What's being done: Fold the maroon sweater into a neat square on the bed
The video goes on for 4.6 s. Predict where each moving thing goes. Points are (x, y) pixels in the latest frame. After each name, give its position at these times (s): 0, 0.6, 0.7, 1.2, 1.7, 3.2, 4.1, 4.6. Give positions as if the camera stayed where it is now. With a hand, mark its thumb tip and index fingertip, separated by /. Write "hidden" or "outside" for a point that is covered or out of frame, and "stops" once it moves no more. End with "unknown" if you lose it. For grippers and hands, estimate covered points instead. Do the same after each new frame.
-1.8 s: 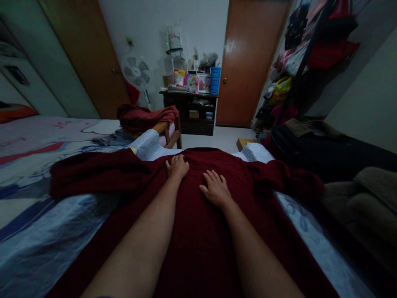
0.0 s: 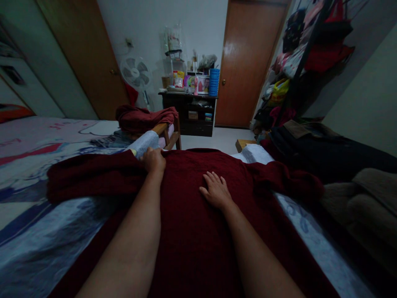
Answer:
left hand: (159, 155)/(163, 153) (181, 166)/(176, 161) (181, 166)/(175, 161) (172, 161)/(169, 158) (166, 163)/(160, 159) (184, 162)/(183, 155) (193, 166)/(188, 163) (172, 185)/(173, 178)

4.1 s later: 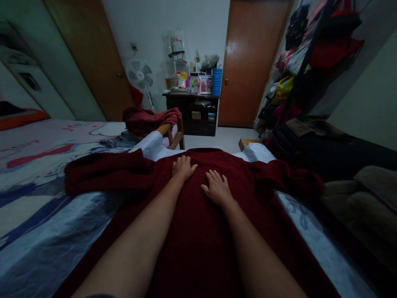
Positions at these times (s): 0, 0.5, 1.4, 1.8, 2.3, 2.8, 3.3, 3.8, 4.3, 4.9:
left hand: (196, 165)/(190, 162) (176, 182)/(177, 176) (195, 188)/(196, 179) (204, 184)/(198, 176) (205, 185)/(205, 174) (211, 187)/(211, 177) (214, 189)/(210, 176) unknown
right hand: (202, 185)/(205, 173) (199, 190)/(196, 179) (200, 188)/(196, 178) (208, 184)/(209, 173) (218, 180)/(222, 171) (216, 183)/(217, 172) (217, 179)/(224, 170) (218, 169)/(225, 161) (221, 164)/(228, 158) (226, 180)/(227, 173)

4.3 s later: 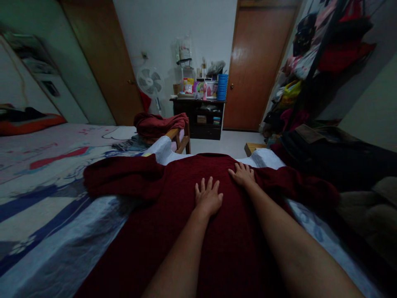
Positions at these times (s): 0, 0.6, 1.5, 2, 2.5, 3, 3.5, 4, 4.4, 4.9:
maroon sweater: (207, 214) (207, 214) (207, 214) (207, 214) (207, 214) (207, 214) (207, 214) (207, 214) (207, 214) (195, 224)
left hand: (222, 194)/(218, 181) (222, 194)/(218, 181) (219, 190)/(218, 182) (225, 243)/(222, 221) (227, 280)/(222, 245) outside/(223, 285) outside/(228, 291) outside/(228, 292) outside/(227, 292) outside/(230, 288)
right hand: (229, 169)/(235, 164) (234, 186)/(234, 178) (244, 225)/(249, 208) (244, 245)/(244, 226) (248, 288)/(247, 253) outside/(234, 296) outside/(260, 292) outside outside outside

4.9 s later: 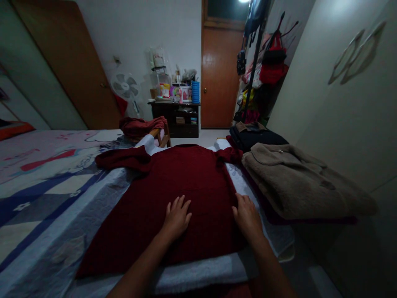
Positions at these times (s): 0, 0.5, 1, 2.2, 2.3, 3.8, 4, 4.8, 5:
maroon sweater: (179, 200) (178, 202) (176, 202) (177, 200) (177, 200) (167, 197) stops
left hand: (189, 212)/(191, 201) (225, 175)/(229, 169) (237, 162)/(238, 148) (175, 152)/(175, 148) (171, 157)/(170, 153) (207, 185)/(194, 176) (209, 179)/(200, 175) (209, 185)/(210, 182) (210, 184)/(207, 177)
right hand: (236, 206)/(236, 195) (234, 208)/(228, 198) (234, 213)/(227, 199) (212, 217)/(208, 200) (211, 220)/(207, 203) (223, 240)/(219, 216) (224, 252)/(221, 219) (230, 249)/(221, 220) (229, 249)/(221, 222)

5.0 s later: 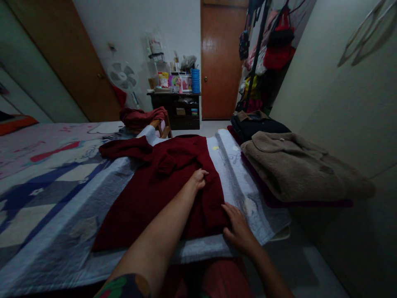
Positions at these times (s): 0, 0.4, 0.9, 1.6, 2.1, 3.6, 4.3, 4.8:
maroon sweater: (169, 185) (169, 185) (170, 184) (170, 186) (169, 186) (170, 187) (170, 181) (170, 177)
left hand: (211, 172)/(208, 166) (203, 179)/(207, 167) (212, 210)/(215, 195) (212, 221)/(211, 198) (209, 220)/(212, 213) unknown
right hand: (228, 230)/(221, 206) (229, 227)/(224, 210) (230, 230)/(223, 223) (228, 229)/(221, 221) (224, 217)/(222, 223) (207, 171)/(205, 173) (196, 171)/(195, 164) (201, 170)/(197, 165)

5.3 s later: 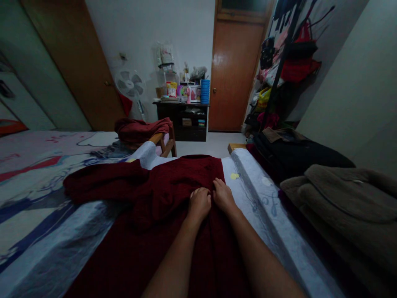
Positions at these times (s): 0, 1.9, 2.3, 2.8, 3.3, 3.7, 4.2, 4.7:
maroon sweater: (169, 220) (174, 211) (172, 212) (173, 211) (173, 211) (173, 211) (172, 214) (170, 219)

